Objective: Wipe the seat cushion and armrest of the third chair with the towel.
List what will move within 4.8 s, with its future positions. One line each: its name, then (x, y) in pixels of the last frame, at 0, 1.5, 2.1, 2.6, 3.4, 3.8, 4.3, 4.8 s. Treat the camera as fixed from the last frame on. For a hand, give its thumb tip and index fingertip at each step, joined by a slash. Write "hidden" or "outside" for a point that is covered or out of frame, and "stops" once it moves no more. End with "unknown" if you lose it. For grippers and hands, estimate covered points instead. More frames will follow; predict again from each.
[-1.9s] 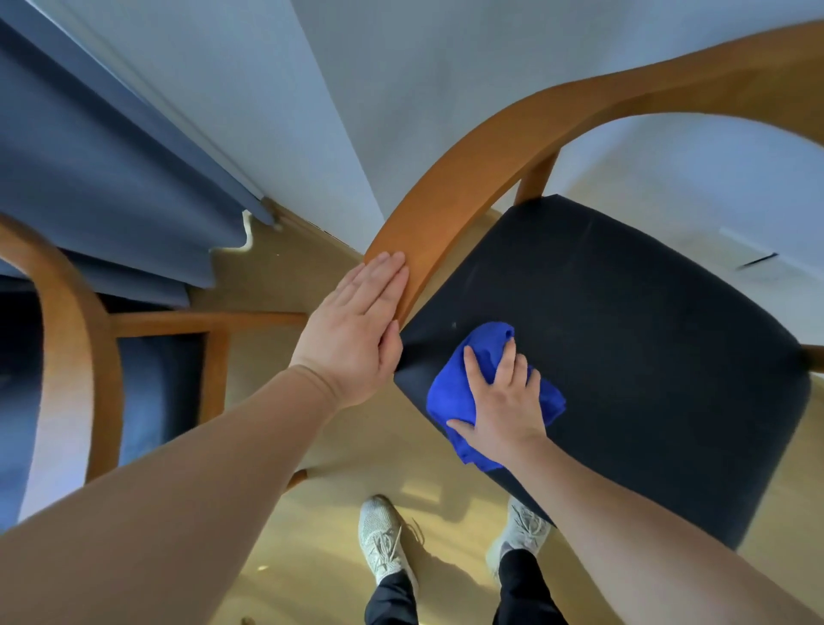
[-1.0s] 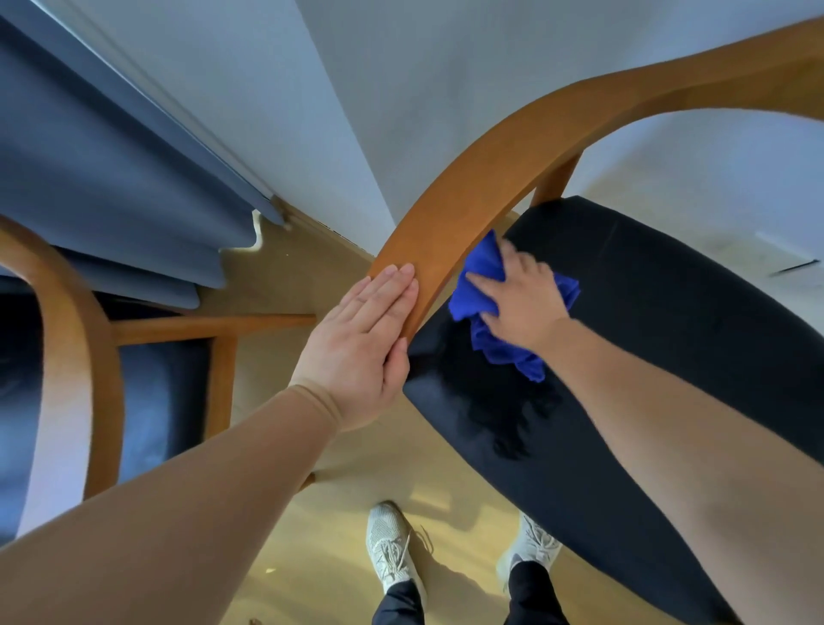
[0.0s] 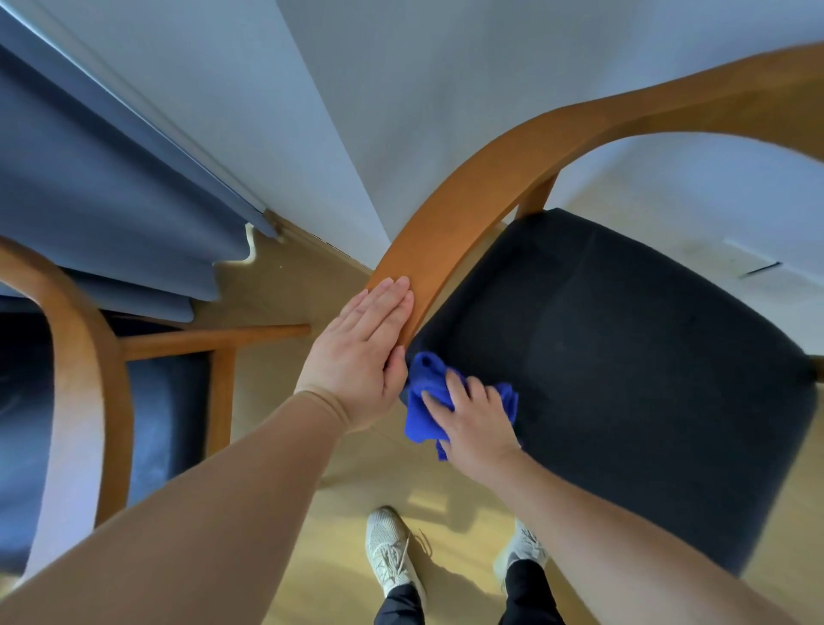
blue towel: (453, 403) (569, 317) (521, 449) (524, 444) (682, 305) (626, 413) (500, 453) (573, 502)
left hand: (401, 340)/(406, 290) (404, 337)/(408, 289) (419, 352)/(430, 302) (475, 384)/(500, 347) (493, 388)/(515, 356) (510, 386)/(538, 357) (508, 369)/(542, 346) (503, 369)/(536, 350)
right hand: (449, 455)/(436, 403) (547, 334)/(559, 295) (529, 488)/(506, 440) (530, 482)/(510, 433) (660, 305)/(680, 268) (597, 421)/(623, 385) (458, 484)/(493, 436) (531, 519)/(564, 478)

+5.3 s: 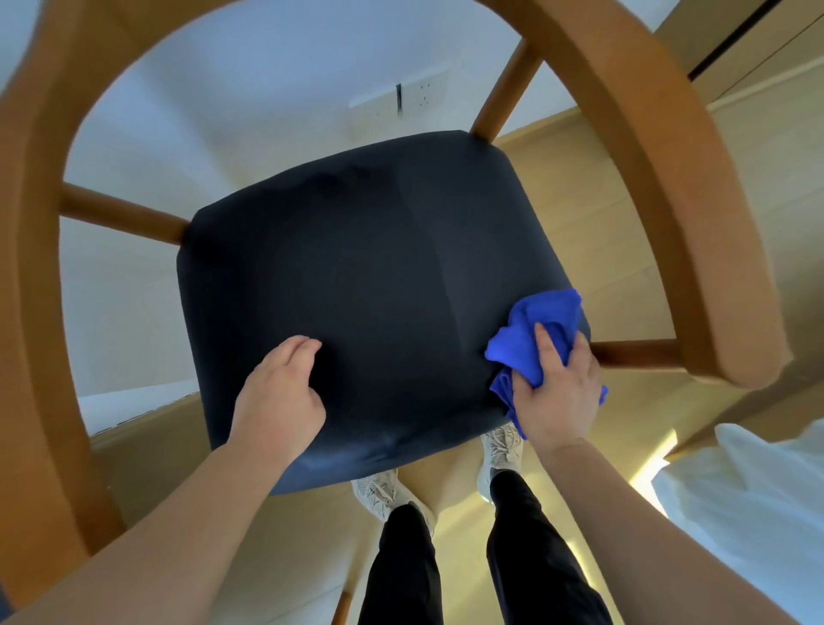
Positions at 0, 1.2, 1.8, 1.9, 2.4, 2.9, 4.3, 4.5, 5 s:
blue towel: (543, 354) (467, 267) (486, 239) (519, 228) (415, 199) (418, 173) (319, 349) (287, 387) (14, 602)
left hand: (300, 383)/(314, 339) (306, 354)/(313, 310) (314, 342)/(320, 297) (306, 338)/(313, 293) (284, 332)/(290, 288) (271, 331)/(275, 287) (263, 548)/(238, 481) outside/(204, 585) outside
right hand: (516, 373)/(536, 330) (440, 296)/(453, 248) (467, 253)/(472, 206) (505, 224)/(522, 189) (389, 211)/(401, 166) (400, 176)/(403, 131) (314, 372)/(278, 340) (293, 416)/(244, 368) outside

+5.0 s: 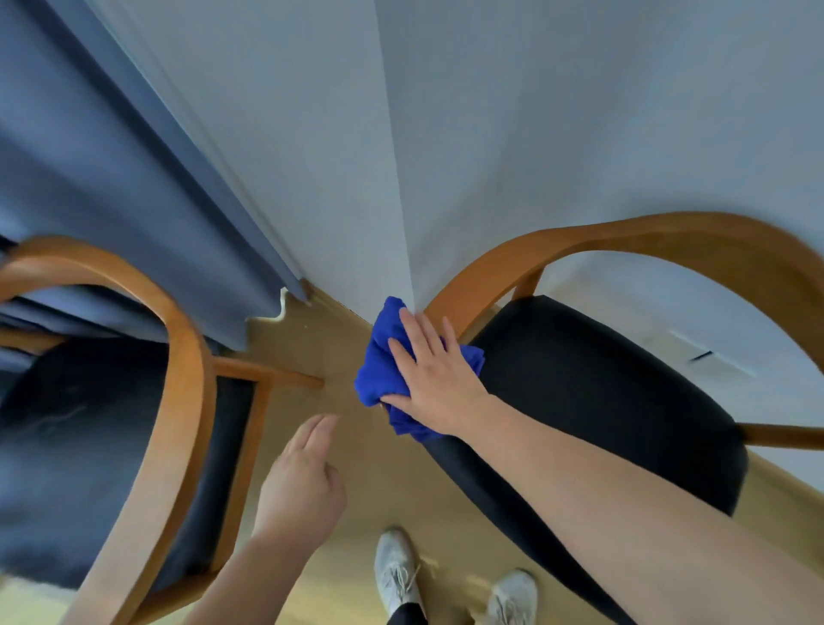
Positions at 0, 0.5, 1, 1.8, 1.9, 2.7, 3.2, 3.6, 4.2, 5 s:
blue towel: (409, 369) (406, 365) (440, 312) (538, 249) (551, 244) (619, 231) (680, 236) (739, 259) (823, 321) outside
left hand: (321, 466)/(334, 414) (301, 421)/(314, 374) (353, 378)/(365, 344) (443, 331)/(454, 303) (454, 330)/(467, 302) (514, 307)/(530, 280) (558, 303)/(576, 276) (585, 318)/(606, 288) (638, 339)/(666, 313) (658, 400)/(688, 375)
right hand: (387, 395)/(400, 343) (424, 414)/(375, 370) (453, 364)/(412, 313) (543, 290)/(522, 220) (554, 280)/(539, 217) (627, 253)/(611, 204) (690, 267)/(676, 211) (744, 289)/(735, 230) (809, 354)/outside outside

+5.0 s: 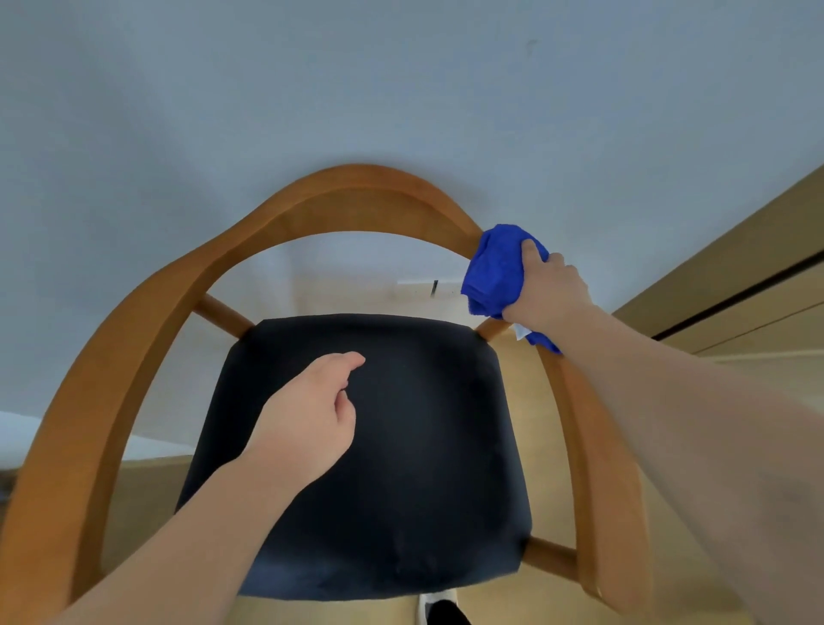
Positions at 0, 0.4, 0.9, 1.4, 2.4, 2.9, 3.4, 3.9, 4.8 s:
blue towel: (507, 278) (542, 317) (577, 399) (594, 506) (438, 238) (254, 265) (398, 228) (335, 229) outside
left hand: (344, 388)/(357, 345) (345, 424)/(360, 379) (364, 464)/(387, 418) (336, 489)/(361, 440) (164, 353)/(149, 297) (165, 358)/(146, 296) (163, 355)/(141, 298) (165, 353)/(148, 295) outside
right hand: (496, 307)/(524, 243) (517, 352)/(559, 283) (540, 433)/(594, 366) (522, 536)/(606, 465) (419, 243)/(471, 224) (240, 268)/(284, 227) (391, 227)/(441, 226) (323, 229)/(372, 216) outside

